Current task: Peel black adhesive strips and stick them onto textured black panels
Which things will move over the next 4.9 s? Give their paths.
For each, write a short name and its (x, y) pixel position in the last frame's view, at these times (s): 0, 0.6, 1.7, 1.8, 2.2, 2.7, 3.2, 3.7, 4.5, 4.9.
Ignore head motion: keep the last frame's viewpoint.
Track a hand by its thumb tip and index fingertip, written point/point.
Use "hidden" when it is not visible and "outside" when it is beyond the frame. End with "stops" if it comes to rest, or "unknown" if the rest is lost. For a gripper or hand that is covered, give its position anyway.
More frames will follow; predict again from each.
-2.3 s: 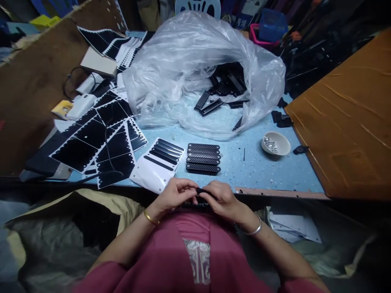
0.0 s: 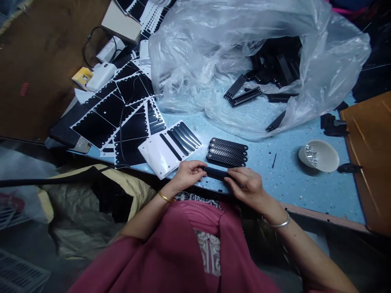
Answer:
white backing sheet with black strips: (170, 149) (170, 149) (170, 149) (170, 149) (170, 149) (170, 149) (170, 149) (170, 149) (165, 156) (163, 160)
black adhesive strip: (217, 173) (216, 173) (217, 172) (218, 172) (217, 172) (217, 172) (222, 173) (223, 175) stops
textured black panel: (217, 174) (216, 175) (217, 173) (218, 174) (217, 173) (217, 174) (222, 175) (223, 176) stops
left hand: (207, 174)/(208, 166) (207, 173)/(208, 166) (210, 168)/(209, 168) (210, 168)/(209, 167) (211, 168)/(209, 167) (212, 168)/(210, 167) (212, 168)/(209, 168) (211, 169)/(208, 169) (168, 178)/(175, 172) (202, 187)/(208, 181)
right hand: (227, 177)/(224, 175) (227, 177)/(224, 175) (227, 178)/(225, 173) (228, 178)/(226, 173) (229, 179)/(226, 172) (229, 180)/(226, 174) (235, 184)/(236, 172) (242, 175)/(237, 179) (174, 180)/(168, 169) (241, 188)/(239, 182)

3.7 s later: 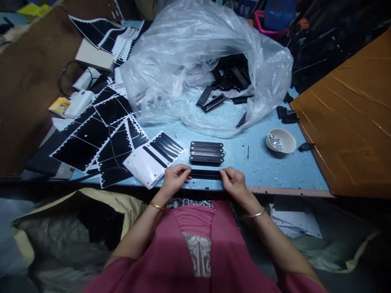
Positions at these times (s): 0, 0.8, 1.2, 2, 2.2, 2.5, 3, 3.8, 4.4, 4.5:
white backing sheet with black strips: (154, 160) (149, 167) (148, 171) (148, 171) (148, 171) (148, 171) (148, 171) (162, 185) (164, 195) (163, 198)
black adhesive strip: (155, 157) (155, 157) (155, 157) (155, 157) (155, 157) (155, 157) (155, 157) (155, 157) (155, 157) (162, 191)
left hand: (192, 169)/(190, 170) (155, 187)/(161, 179) (185, 187)/(189, 180) (213, 175)/(218, 172) (213, 175)/(218, 172) (212, 176)/(217, 174) (212, 177)/(216, 179) (159, 202)/(154, 192) (143, 199)/(142, 202) (144, 199)/(144, 200)
right hand: (220, 169)/(218, 175) (158, 186)/(152, 177) (218, 180)/(215, 175) (221, 176)/(217, 175) (222, 176)/(219, 176) (220, 176)/(218, 171) (221, 175)/(220, 174) (160, 195)/(161, 180) (164, 198)/(157, 190) (161, 199)/(153, 194)

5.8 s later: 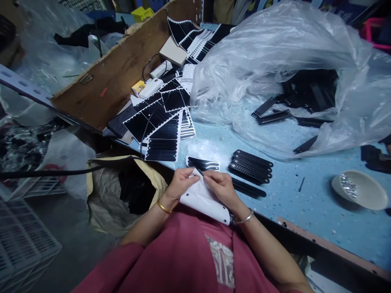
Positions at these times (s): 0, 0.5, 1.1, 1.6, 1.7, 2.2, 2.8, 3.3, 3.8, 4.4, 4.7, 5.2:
white backing sheet with black strips: (203, 192) (195, 158) (195, 152) stops
black adhesive strip: (206, 176) (280, 153) (268, 176) (257, 178) (259, 175) (258, 174) (256, 171) stops
left hand: (203, 178)/(201, 179) (195, 143)/(195, 138) (214, 144)/(211, 138) (248, 179)/(243, 173) (249, 178)/(246, 177) (242, 165)/(238, 166) (233, 169)/(234, 167) (232, 169)/(235, 165) (232, 169)/(235, 165) (233, 169)/(235, 165) (232, 169)/(234, 165) (234, 164)/(235, 167)
right hand: (204, 177)/(199, 177) (284, 148)/(279, 145) (275, 183)/(273, 179) (266, 187)/(266, 186) (259, 187)/(258, 185) (274, 188)/(268, 181) (274, 183)/(269, 179) (273, 185)/(269, 179) (269, 183)/(266, 177) (267, 181)/(265, 176) stops

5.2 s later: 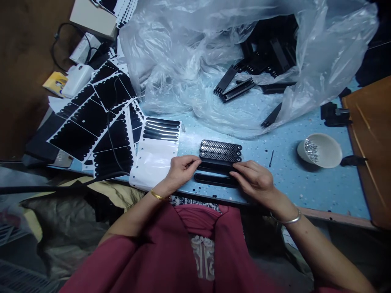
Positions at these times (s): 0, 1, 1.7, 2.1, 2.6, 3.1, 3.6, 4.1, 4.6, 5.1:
white backing sheet with black strips: (156, 153) (156, 153) (156, 153) (156, 153) (156, 153) (156, 153) (159, 157) (156, 171) (162, 165) (162, 165)
left hand: (199, 161)/(201, 164) (201, 161)/(202, 164) (200, 162)/(202, 164) (202, 164)/(202, 164) (202, 165)/(201, 164) (187, 169)/(188, 159) (164, 166)/(156, 152) (157, 194)/(164, 184) (201, 187)/(197, 175) (200, 178)/(201, 174)
right hand: (233, 173)/(229, 168) (234, 175)/(231, 169) (250, 171)/(246, 167) (233, 168)/(237, 175) (228, 165)/(236, 172) (260, 179)/(253, 183) (234, 204)/(234, 198) (157, 200)/(152, 196) (238, 191)/(239, 183) (238, 190)/(231, 183)

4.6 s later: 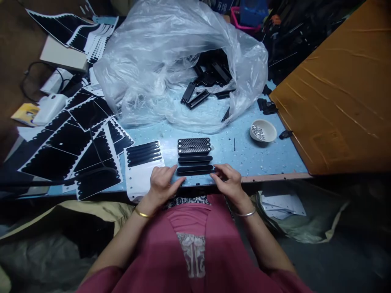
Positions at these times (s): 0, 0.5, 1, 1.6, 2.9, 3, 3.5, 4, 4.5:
white backing sheet with black strips: (145, 169) (145, 169) (145, 169) (145, 169) (145, 169) (145, 169) (145, 169) (148, 174) (147, 189)
black adhesive strip: (195, 169) (195, 169) (196, 168) (219, 186) (213, 180) (210, 179) (196, 166) (193, 168) (193, 168)
textured black panel: (195, 171) (195, 170) (196, 170) (219, 187) (214, 181) (210, 179) (196, 166) (193, 169) (193, 169)
left hand: (183, 177)/(179, 168) (182, 170)/(182, 168) (182, 171)/(182, 168) (217, 201)/(210, 209) (209, 195)/(205, 203) (202, 190)/(198, 196) (185, 171)/(181, 172) (150, 198)/(149, 181) (136, 203)/(137, 200)
right hand: (213, 173)/(212, 167) (213, 172)/(206, 167) (213, 171)/(215, 169) (223, 170)/(223, 162) (225, 168)/(217, 164) (223, 167)/(214, 165) (215, 166)/(211, 168) (157, 190)/(145, 185) (155, 199)/(150, 191)

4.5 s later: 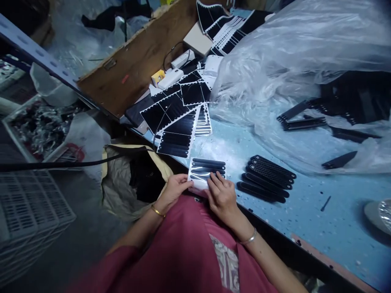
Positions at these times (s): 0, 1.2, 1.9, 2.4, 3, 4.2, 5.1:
white backing sheet with black strips: (206, 177) (224, 179) (223, 150) (195, 147) (193, 140) stops
black adhesive strip: (206, 177) (223, 160) (367, 192) (279, 187) (279, 179) (275, 175) (268, 176)
left hand: (194, 182)/(193, 179) (219, 166)/(217, 169) (213, 118)/(207, 123) (201, 109)/(197, 98) (270, 174)/(256, 174) (250, 169)/(251, 169) (250, 170)/(252, 170)
right hand: (208, 189)/(206, 180) (231, 169)/(226, 165) outside/(370, 181) (302, 199)/(302, 199) (288, 193)/(288, 186) (297, 189)/(296, 186) (288, 189)/(286, 185)

